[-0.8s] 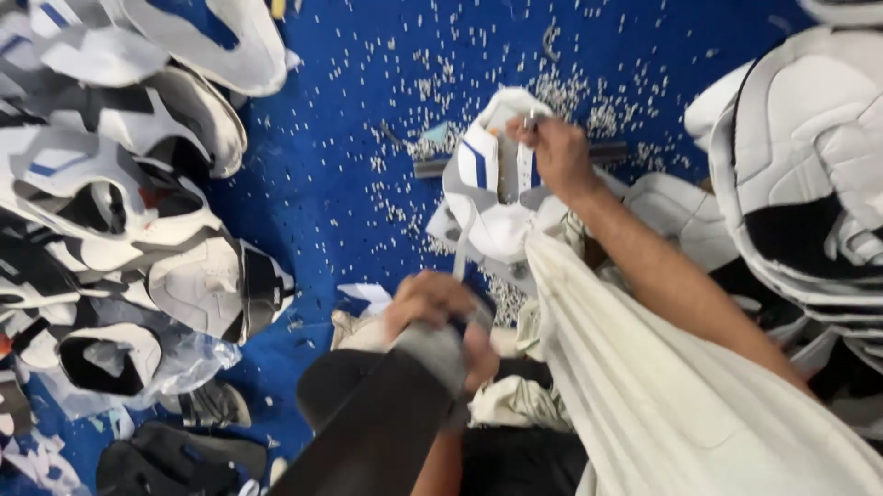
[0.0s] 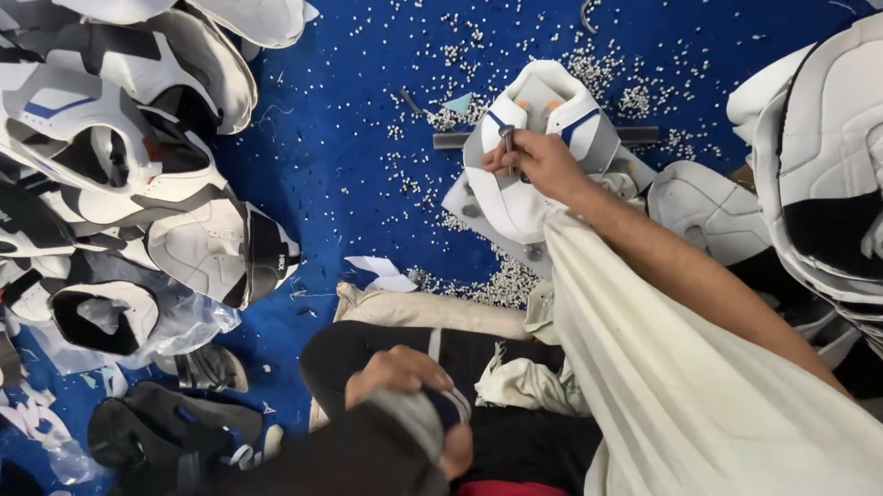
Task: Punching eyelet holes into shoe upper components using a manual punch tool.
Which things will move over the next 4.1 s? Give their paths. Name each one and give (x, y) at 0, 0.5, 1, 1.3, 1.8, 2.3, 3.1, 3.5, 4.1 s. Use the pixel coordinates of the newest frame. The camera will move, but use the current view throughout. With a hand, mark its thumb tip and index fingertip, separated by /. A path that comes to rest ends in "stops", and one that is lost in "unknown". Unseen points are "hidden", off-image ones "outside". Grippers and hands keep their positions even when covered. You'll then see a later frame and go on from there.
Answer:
flat metal striking bar with wrapped handle: (379, 441) (442, 246) (478, 246) (381, 265) (420, 258) (423, 252) (497, 181) (463, 311) (477, 295)
slim metal hole punch: (508, 145) (524, 124) (502, 168) (513, 123) (524, 109) (528, 103) (629, 141) (681, 160) (717, 231)
white and grey shoe upper with blue stripes: (538, 154) (538, 154) (538, 154) (538, 154) (538, 154) (538, 154) (538, 154) (538, 154) outside
black and white shoe upper: (711, 223) (711, 223) (711, 223) (711, 223) (711, 223) (711, 223) (711, 223) (707, 242) (705, 175)
left hand: (472, 389)/(418, 354) (490, 303)/(460, 295) (495, 285)/(474, 283) (484, 295)/(446, 281) (497, 291)/(461, 279) (500, 287)/(461, 278) (491, 249)/(468, 238) (464, 321)/(430, 300) (370, 134)/(369, 120)
right hand: (509, 155)/(503, 162) (515, 134)/(507, 138) (504, 166)/(492, 154) (510, 123)/(503, 128) (518, 110)/(512, 114) (523, 99)/(514, 104) (513, 119)/(506, 111) (657, 174)/(651, 160) (685, 224)/(710, 219)

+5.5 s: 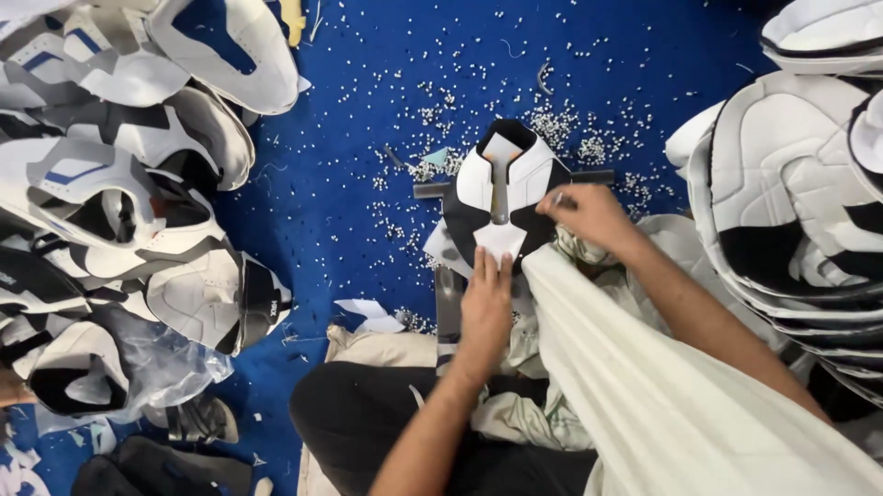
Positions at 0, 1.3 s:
flat metal striking bar with wrapped handle: (448, 324) (502, 251)
left hand: (496, 289)/(512, 253) (507, 319)/(482, 301)
right hand: (552, 212)/(541, 202) (512, 213)/(502, 201)

